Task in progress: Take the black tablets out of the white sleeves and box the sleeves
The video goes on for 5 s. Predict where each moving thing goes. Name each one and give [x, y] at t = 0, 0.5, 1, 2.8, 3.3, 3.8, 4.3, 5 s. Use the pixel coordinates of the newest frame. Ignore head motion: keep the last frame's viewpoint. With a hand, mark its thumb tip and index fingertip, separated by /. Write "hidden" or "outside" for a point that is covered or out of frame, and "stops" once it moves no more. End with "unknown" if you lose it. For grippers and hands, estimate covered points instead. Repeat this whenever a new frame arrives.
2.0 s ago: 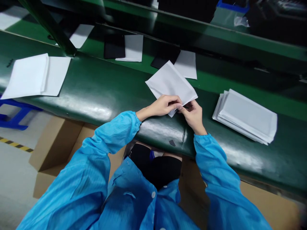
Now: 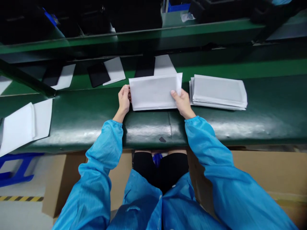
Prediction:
white sleeve: [155, 92] [237, 89] [224, 94] stops
black tablet: [145, 66] [145, 66] [145, 66] [157, 63] [155, 70] [151, 77] [149, 88] [150, 100]
white sleeve: [165, 65] [165, 65] [165, 65] [124, 104] [119, 111] [116, 111] [110, 103] [126, 92]
left hand: [127, 84]/[131, 90] [144, 81]/[143, 79] [150, 77]/[147, 78] [105, 101]/[103, 101] [133, 121]/[134, 119] [131, 105]/[131, 107] [120, 93]/[120, 95] [140, 100]/[138, 103]
right hand: [171, 90]/[170, 91] [253, 92]/[256, 97] [157, 112]/[156, 110] [164, 86]/[166, 82] [162, 89]/[164, 85] [160, 92]/[161, 87] [159, 95]/[159, 91] [156, 104]/[153, 102]

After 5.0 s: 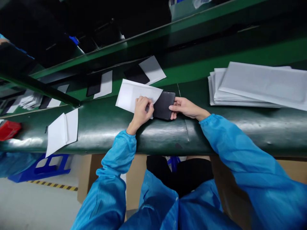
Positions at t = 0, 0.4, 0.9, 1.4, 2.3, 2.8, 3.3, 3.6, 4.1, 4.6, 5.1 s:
white sleeve: [138, 97] [146, 105] [170, 86] outside [274, 76] stops
black tablet: [136, 75] [136, 75] [136, 75] [139, 73] [150, 83] [132, 115] [137, 124] [148, 116] [159, 110] [168, 91] [160, 98]
white sleeve: [153, 70] [153, 70] [153, 70] [153, 70] [172, 78] [153, 97] [165, 100] [165, 100] [165, 100] [135, 113] [123, 113]
left hand: [151, 104]/[150, 107] [161, 109]/[160, 112] [141, 95]/[139, 92] [157, 82]/[153, 81] [162, 95]/[162, 96] [145, 120]/[150, 119] [154, 119]/[157, 113] [161, 121]/[161, 114] [164, 124]/[165, 117] [148, 116]/[149, 114] [136, 105]/[137, 108]
right hand: [169, 108]/[166, 106] [159, 113]/[162, 111] [184, 85]/[184, 82] outside [176, 84]/[177, 83] [163, 102]/[162, 92] [152, 118]/[155, 116] [159, 106]/[163, 108] [161, 104]/[168, 106] [177, 99]/[180, 92] [176, 94]/[179, 89]

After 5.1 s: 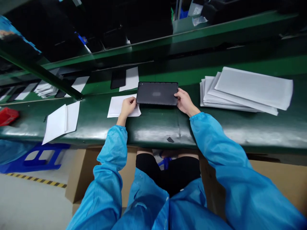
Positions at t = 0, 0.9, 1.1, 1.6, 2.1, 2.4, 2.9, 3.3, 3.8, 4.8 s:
black tablet: [157, 94] [154, 101] [153, 102] [153, 103] [155, 104] [160, 102] [168, 93] [168, 98] hidden hidden
white sleeve: [123, 106] [119, 107] [120, 107] [125, 102] [135, 98] [146, 101] [151, 94] [152, 96] [155, 94] [164, 93]
left hand: [136, 102]/[136, 105] [134, 101]/[133, 104] [134, 101]/[133, 103] [141, 100]/[140, 105] [146, 98]/[144, 103] [158, 100]/[156, 105] [164, 105]/[162, 100] [163, 106]/[159, 109] [164, 106]/[161, 106] [143, 102]/[143, 93]
right hand: [172, 94]/[175, 91] [166, 99]/[169, 97] [163, 101]/[166, 98] [159, 107]/[158, 101] [157, 108]/[154, 102] [155, 109]/[157, 109] [162, 97]/[165, 100] [166, 92]/[172, 94] [168, 96]/[174, 91] [179, 90]/[184, 93]

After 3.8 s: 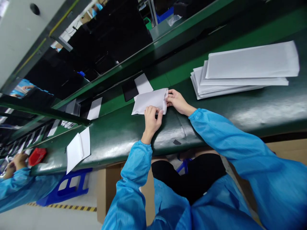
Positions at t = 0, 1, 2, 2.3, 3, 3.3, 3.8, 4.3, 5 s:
white sleeve: [150, 102] [158, 98] [273, 55] [257, 60] [231, 67] [238, 66] stops
black tablet: [130, 89] [130, 89] [130, 89] [125, 79] [116, 86] [97, 89] [124, 117] [130, 125] hidden
white sleeve: [143, 84] [143, 84] [143, 84] [147, 78] [143, 77] [142, 78] [150, 101] [157, 104] [150, 112]
left hand: [162, 111]/[159, 112] [143, 112]/[140, 104] [151, 93]/[150, 92] [151, 91]/[151, 94] [145, 94]/[147, 89] [146, 101]/[149, 94] [147, 119]/[149, 114] [138, 120]/[142, 120] [173, 113]/[177, 110]
right hand: [163, 101]/[167, 94] [171, 92]/[177, 93] outside unknown

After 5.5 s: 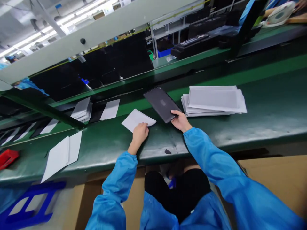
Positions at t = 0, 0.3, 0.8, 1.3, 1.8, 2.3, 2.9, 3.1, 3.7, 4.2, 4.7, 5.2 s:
black tablet: [162, 104] [159, 107] [155, 111] [155, 112] [155, 114] [154, 115] [150, 120] [150, 122] [148, 123] [149, 124] [151, 125] [154, 125]
white sleeve: [138, 121] [121, 121] [124, 115] [126, 117] [126, 119] [124, 120] [122, 124] [125, 121] [127, 119] [133, 119] [137, 118] [138, 123]
left hand: [145, 127]/[147, 126] [129, 118]/[130, 120] [131, 121]/[134, 121] [137, 124]/[138, 126] [136, 125]/[137, 127] [135, 124]/[135, 126] [132, 120]/[132, 124] [135, 120]/[136, 124] [136, 120]/[137, 123] [142, 120]/[142, 123] [148, 126]/[149, 126] [150, 130]/[152, 129]
right hand: [169, 111]/[171, 108] [168, 111]/[168, 109] [163, 107]/[166, 108] [163, 108]/[166, 107] [163, 108]/[165, 107] [163, 111]/[165, 109] [157, 118]/[161, 112] [155, 119]/[158, 114] [152, 122]/[154, 115] [152, 122]/[151, 117] [150, 128]/[151, 122] [148, 123]/[153, 124]

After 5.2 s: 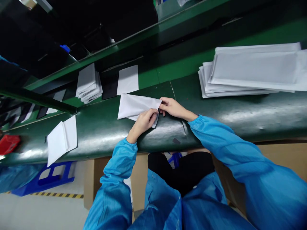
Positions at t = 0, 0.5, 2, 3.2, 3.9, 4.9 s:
white sleeve: [139, 109] [153, 101] [157, 96] [146, 95] [151, 94] hidden
left hand: [155, 115]/[157, 114] [138, 103]/[134, 101] [137, 99]/[136, 104] [125, 100]/[126, 98] [133, 100]/[132, 100] [160, 79]/[159, 78]
right hand: [152, 107]/[158, 107] [168, 88]/[167, 90] [185, 78]/[172, 84] [159, 109]/[168, 114] [170, 87]/[172, 98] unknown

